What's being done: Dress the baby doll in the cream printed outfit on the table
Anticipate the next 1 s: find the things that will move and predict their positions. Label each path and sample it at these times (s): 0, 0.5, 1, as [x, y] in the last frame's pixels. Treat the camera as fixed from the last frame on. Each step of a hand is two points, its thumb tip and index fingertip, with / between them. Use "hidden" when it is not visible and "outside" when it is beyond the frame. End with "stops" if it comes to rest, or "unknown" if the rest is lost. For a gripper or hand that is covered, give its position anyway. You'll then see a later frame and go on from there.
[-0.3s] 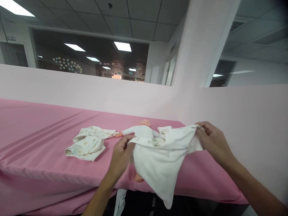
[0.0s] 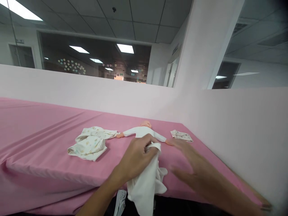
left hand: [152, 147]/[157, 149] [143, 141]/[144, 142] [113, 147]/[118, 150]
right hand: [173, 160]/[171, 147] [184, 146]/[187, 159] [178, 158]/[182, 167]

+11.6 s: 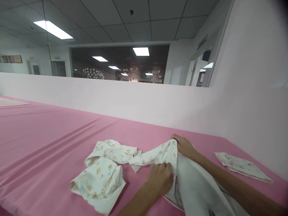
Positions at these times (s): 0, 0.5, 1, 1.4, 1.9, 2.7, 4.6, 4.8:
cream printed baby shirt: [166, 159] [167, 168] [163, 161] [169, 162] [217, 191] [222, 199] [230, 190] [225, 186]
baby doll: [194, 180] [194, 180] [194, 180] [197, 176] [201, 179] [212, 177] [260, 197] [260, 197]
left hand: [171, 173]/[169, 172] [162, 163]/[160, 170] [212, 154]/[209, 161] [234, 186]/[224, 174] [223, 172]/[220, 163] [247, 182]/[242, 172] [187, 171]/[183, 176] [177, 171]/[177, 175]
right hand: [175, 143]/[171, 144] [188, 152]/[184, 153] [248, 215]/outside [273, 194]/[281, 207] outside [220, 172]/[219, 166] unknown

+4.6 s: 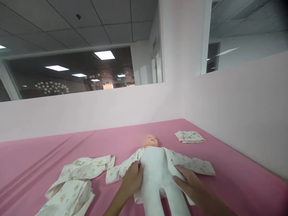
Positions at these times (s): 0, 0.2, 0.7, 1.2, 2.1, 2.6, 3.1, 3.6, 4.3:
cream printed baby shirt: [171, 165] [167, 164] [170, 165] [171, 169] [170, 168] [168, 166] [155, 167] [157, 168] [154, 170]
left hand: [143, 165]/[143, 169] [138, 167]/[140, 170] [139, 164]/[140, 167] [137, 155]/[139, 159] [147, 162]/[149, 159] unknown

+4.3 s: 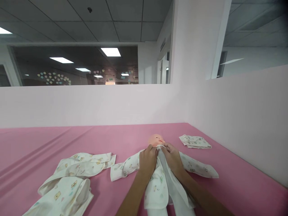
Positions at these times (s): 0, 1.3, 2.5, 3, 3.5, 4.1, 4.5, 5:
cream printed baby shirt: [160, 173] [158, 175] [159, 173] [166, 169] [163, 172] [161, 171] [163, 170] [164, 172]
left hand: [156, 149]/[156, 153] [153, 153]/[155, 158] [154, 152]/[155, 154] [159, 161]/[159, 160] [154, 159]/[157, 157] [152, 154]/[155, 159] [154, 156]/[158, 158] [156, 154]/[159, 156]
right hand: [162, 147]/[160, 148] [158, 154]/[153, 157] [162, 157]/[159, 153] [170, 156]/[171, 163] [169, 155]/[169, 161] [169, 155]/[165, 157] [170, 154]/[167, 157] [169, 153]/[165, 153]

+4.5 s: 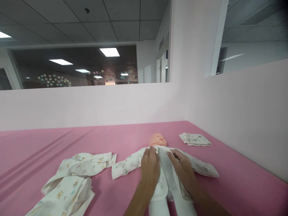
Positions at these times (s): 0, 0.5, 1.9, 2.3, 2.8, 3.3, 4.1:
cream printed baby shirt: [162, 168] [163, 169] [164, 169] [163, 169] [162, 171] [162, 170] [163, 156]
left hand: [153, 154]/[157, 156] [155, 152]/[158, 154] [158, 155]/[162, 159] [157, 156]/[161, 160] [160, 154]/[160, 160] [159, 152]/[160, 159] [164, 171]/[165, 166]
right hand: [169, 152]/[166, 155] [168, 151]/[164, 151] [165, 155]/[161, 154] [166, 160]/[158, 156] [167, 162]/[160, 149] [166, 162]/[161, 150] [174, 162]/[171, 164]

